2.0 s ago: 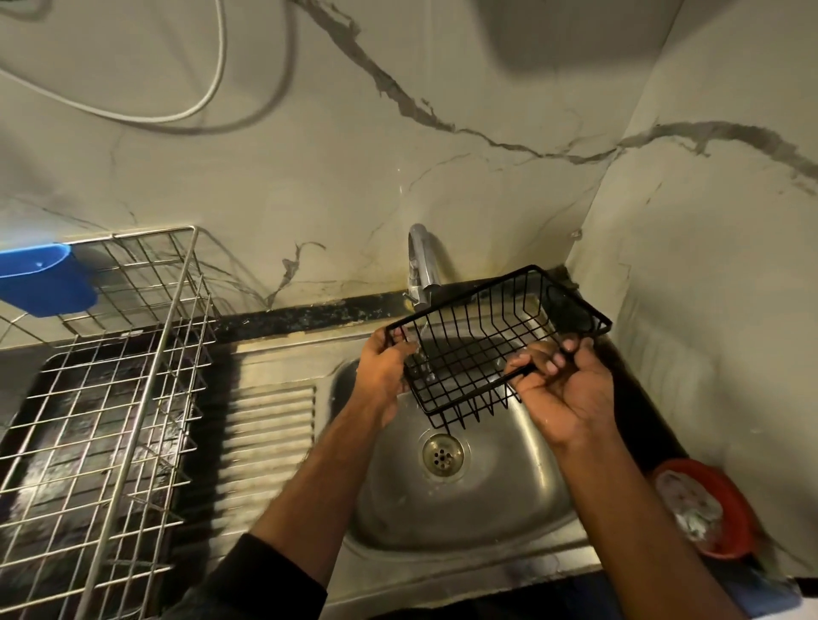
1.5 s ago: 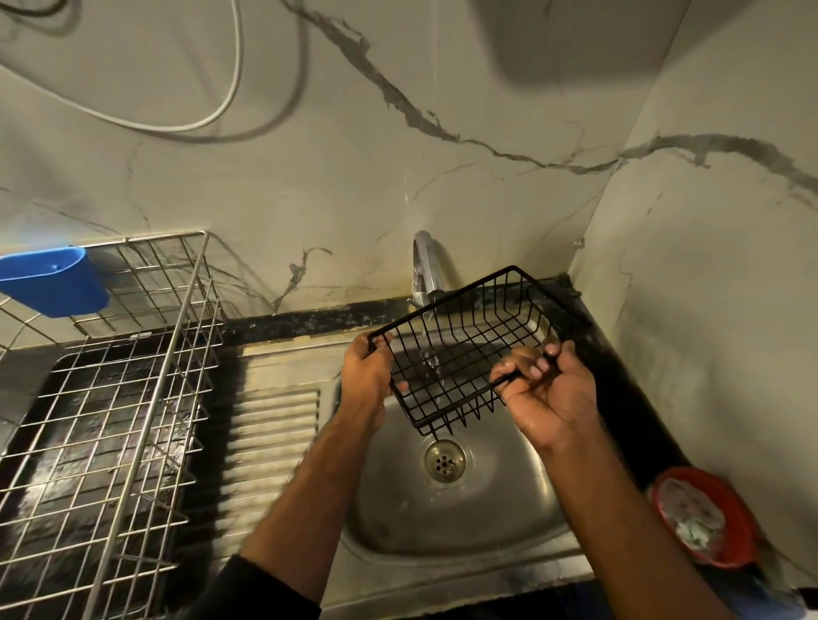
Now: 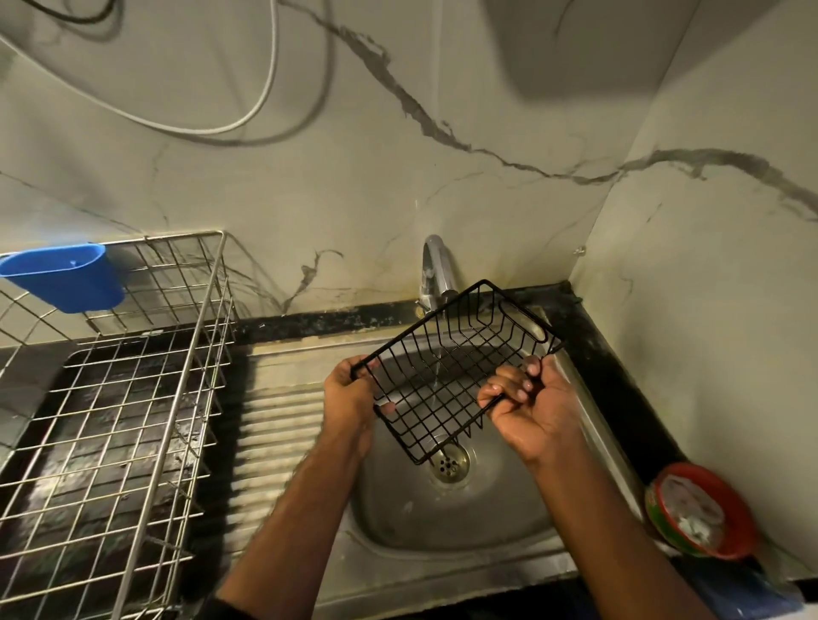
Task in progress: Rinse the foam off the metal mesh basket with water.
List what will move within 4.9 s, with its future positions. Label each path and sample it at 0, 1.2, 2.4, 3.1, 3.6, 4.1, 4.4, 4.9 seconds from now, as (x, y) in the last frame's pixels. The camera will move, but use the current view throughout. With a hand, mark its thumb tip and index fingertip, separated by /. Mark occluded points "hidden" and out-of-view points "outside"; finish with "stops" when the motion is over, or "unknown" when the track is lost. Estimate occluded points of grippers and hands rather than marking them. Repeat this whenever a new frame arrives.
black wire mesh basket: (454, 372) (522, 312) (532, 323) (537, 323) (526, 333) (514, 340) (513, 338) (535, 342)
left hand: (372, 376)/(376, 365) (447, 362)/(454, 347) (443, 344)/(425, 325) (448, 339)/(456, 326) (432, 316)/(453, 325) (434, 343)/(438, 324) (428, 350)/(430, 341) (443, 357)/(450, 354)
right hand: (549, 354)/(536, 372) (550, 339)/(528, 344) (575, 340)/(580, 349) (584, 346)/(568, 355) (565, 360)/(548, 373) (534, 397)/(521, 393) (538, 391)/(530, 388) (563, 393)/(557, 390)

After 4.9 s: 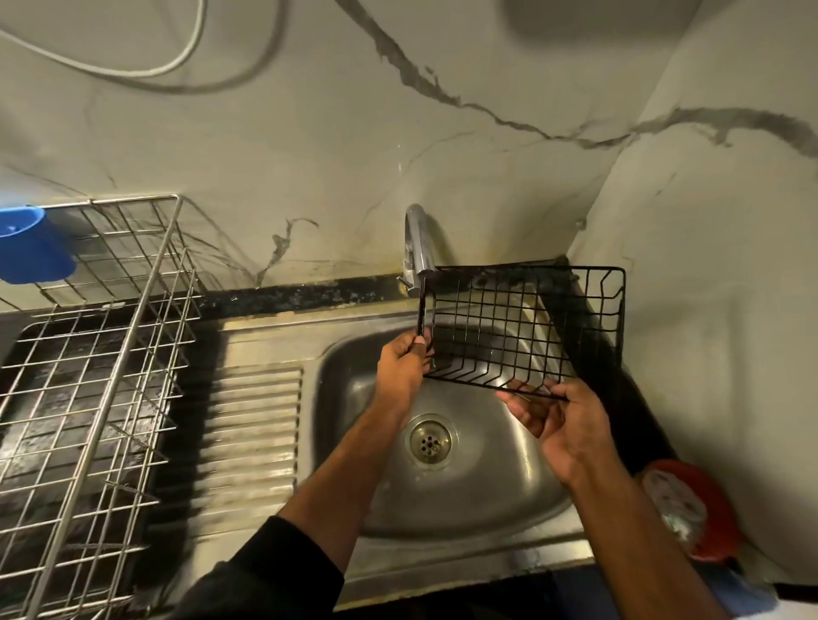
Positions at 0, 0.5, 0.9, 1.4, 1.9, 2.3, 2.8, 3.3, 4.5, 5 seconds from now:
black wire mesh basket: (520, 329) (494, 327) (500, 329) (507, 334) (507, 333) (487, 343) (473, 339) (485, 349) (486, 352) (492, 354)
left hand: (421, 340)/(429, 337) (403, 336)/(412, 331) (407, 336)/(421, 330) (413, 333)/(427, 326) (414, 330)/(425, 321) (401, 319)/(397, 305) (383, 333)/(388, 321) (407, 326)/(415, 313) (404, 325)/(404, 305) (412, 328)/(416, 300)
right hand: (546, 385)/(540, 382) (527, 383)/(519, 380) (541, 382)/(530, 373) (551, 382)/(540, 365) (552, 381)/(542, 360) (539, 386)/(533, 357) (551, 358)/(548, 353) (551, 325)/(555, 319) (551, 325)/(558, 309) (576, 327)/(575, 313)

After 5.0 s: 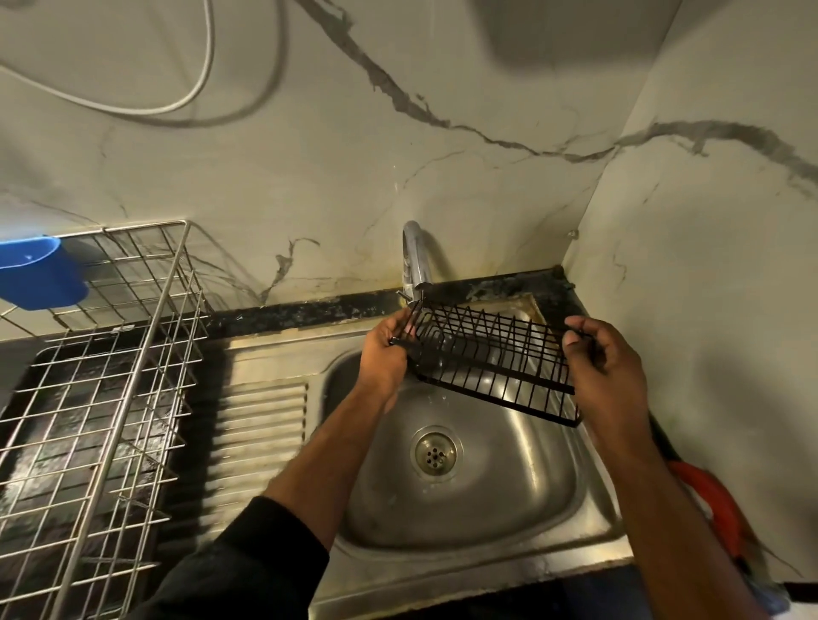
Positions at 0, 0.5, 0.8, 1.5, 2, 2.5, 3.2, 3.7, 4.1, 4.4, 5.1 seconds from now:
black wire mesh basket: (491, 362) (495, 361) (477, 364) (472, 407) (456, 403) (459, 406) (455, 409) (417, 413) (403, 403) (410, 413) (428, 423)
left hand: (413, 340)/(416, 313) (414, 334)/(415, 306) (406, 321)/(416, 298) (428, 343)/(441, 317) (434, 330)/(425, 303) (406, 331)/(437, 333) (418, 349)/(435, 351) (391, 360)/(400, 356) (383, 358)/(397, 363) (386, 357)/(405, 364) (431, 368)/(440, 392)
right hand: (570, 332)/(569, 319) (577, 330)/(575, 318) (506, 373)/(541, 335) (456, 362)/(471, 334) (444, 365)/(462, 376) (450, 387)/(468, 394) (461, 416)/(470, 413) (476, 393)/(479, 385) (458, 370)/(453, 366) (454, 377)/(453, 354) (472, 367)/(473, 365)

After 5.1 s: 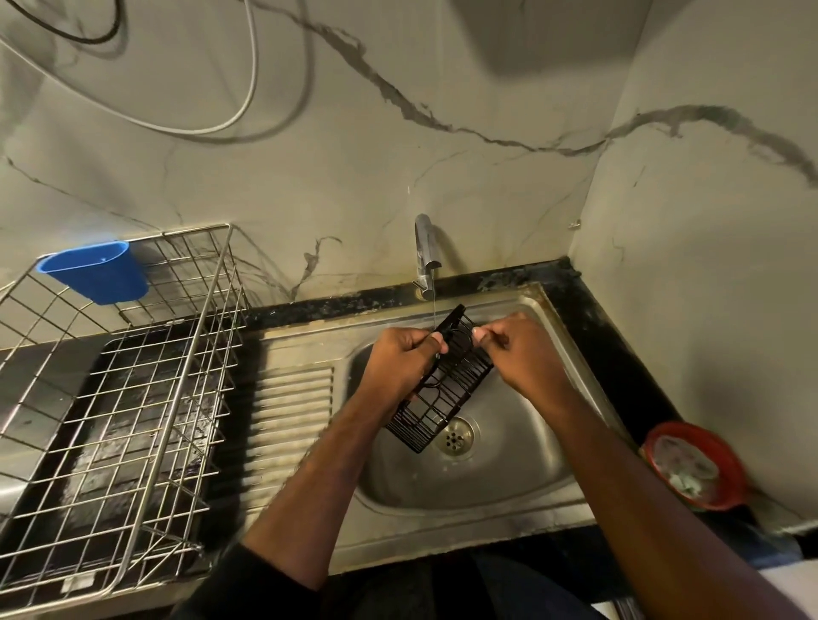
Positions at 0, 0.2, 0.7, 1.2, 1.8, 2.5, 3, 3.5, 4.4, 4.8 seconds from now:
black wire mesh basket: (440, 381) (439, 382) (450, 388) (443, 378) (421, 376) (420, 369) (410, 360) (421, 357) (437, 347) (420, 351)
left hand: (439, 329)/(448, 350) (442, 333)/(449, 352) (443, 336)/(449, 355) (435, 333)/(443, 344) (381, 331)/(401, 327) (391, 326)/(410, 329) (382, 325)/(398, 327) (393, 320)/(410, 324) (397, 308)/(414, 307) (379, 310)/(397, 308)
right hand: (477, 332)/(480, 333) (477, 331)/(479, 338) (501, 303)/(498, 323) (466, 303)/(459, 294) (455, 284)/(433, 285) (414, 315)/(404, 303) (427, 291)/(419, 292) (458, 279)/(444, 298) (443, 294)/(445, 284) (435, 302)/(424, 298)

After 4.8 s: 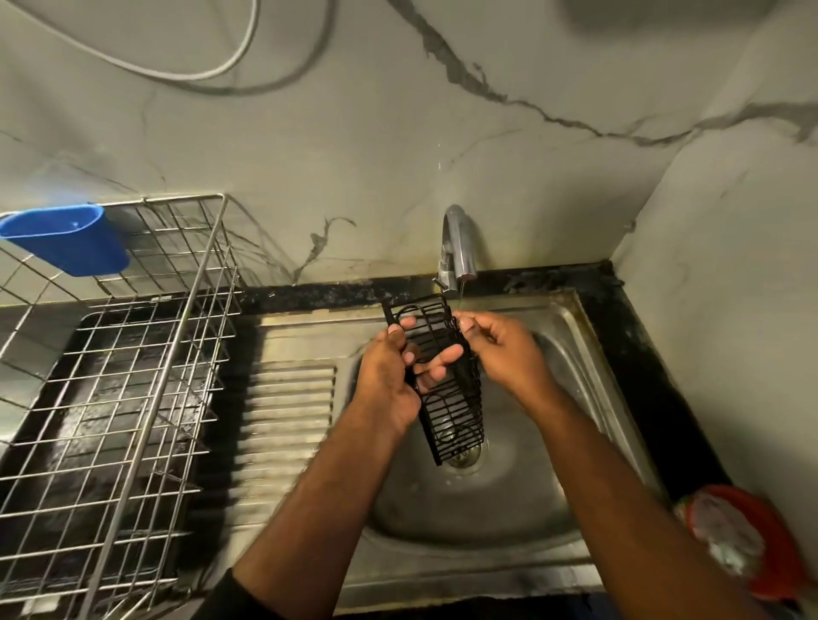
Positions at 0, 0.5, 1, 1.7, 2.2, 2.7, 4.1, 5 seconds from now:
black wire mesh basket: (441, 378) (460, 401) (491, 438) (486, 420) (479, 437) (474, 432) (510, 345) (507, 341)
left hand: (396, 326)/(417, 325) (480, 356)/(477, 358) (509, 353)/(473, 398) (454, 362)/(439, 343) (478, 387)/(464, 388) (454, 374)/(438, 390) (428, 306)/(455, 321) (437, 291)/(462, 308)
right hand: (463, 321)/(450, 312) (499, 326)/(503, 304) (526, 339)/(523, 372) (597, 349)/(586, 349) (594, 361)/(551, 368) (547, 359)/(561, 361) (580, 333)/(582, 324) (571, 327)/(576, 317)

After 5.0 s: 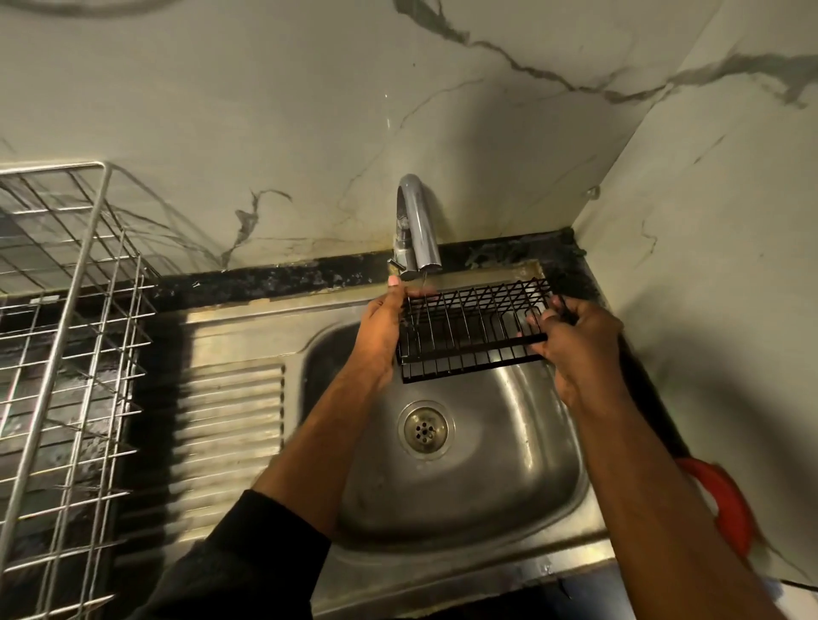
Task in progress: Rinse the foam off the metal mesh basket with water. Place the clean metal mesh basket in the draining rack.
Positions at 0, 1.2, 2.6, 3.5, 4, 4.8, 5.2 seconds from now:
black wire mesh basket: (476, 330) (436, 336) (363, 367) (477, 351) (468, 388) (310, 454) (202, 388)
left hand: (395, 279)/(424, 295) (337, 287)/(374, 304) (307, 382)/(316, 355) (405, 360)/(412, 361) (357, 352)/(368, 384) (83, 517)/(146, 492) outside
right hand: (542, 310)/(547, 299) (494, 298)/(507, 284) (419, 313)/(425, 298) (544, 331)/(563, 302) (525, 329)/(521, 306) (496, 316)/(407, 330) (402, 239)/(374, 238)

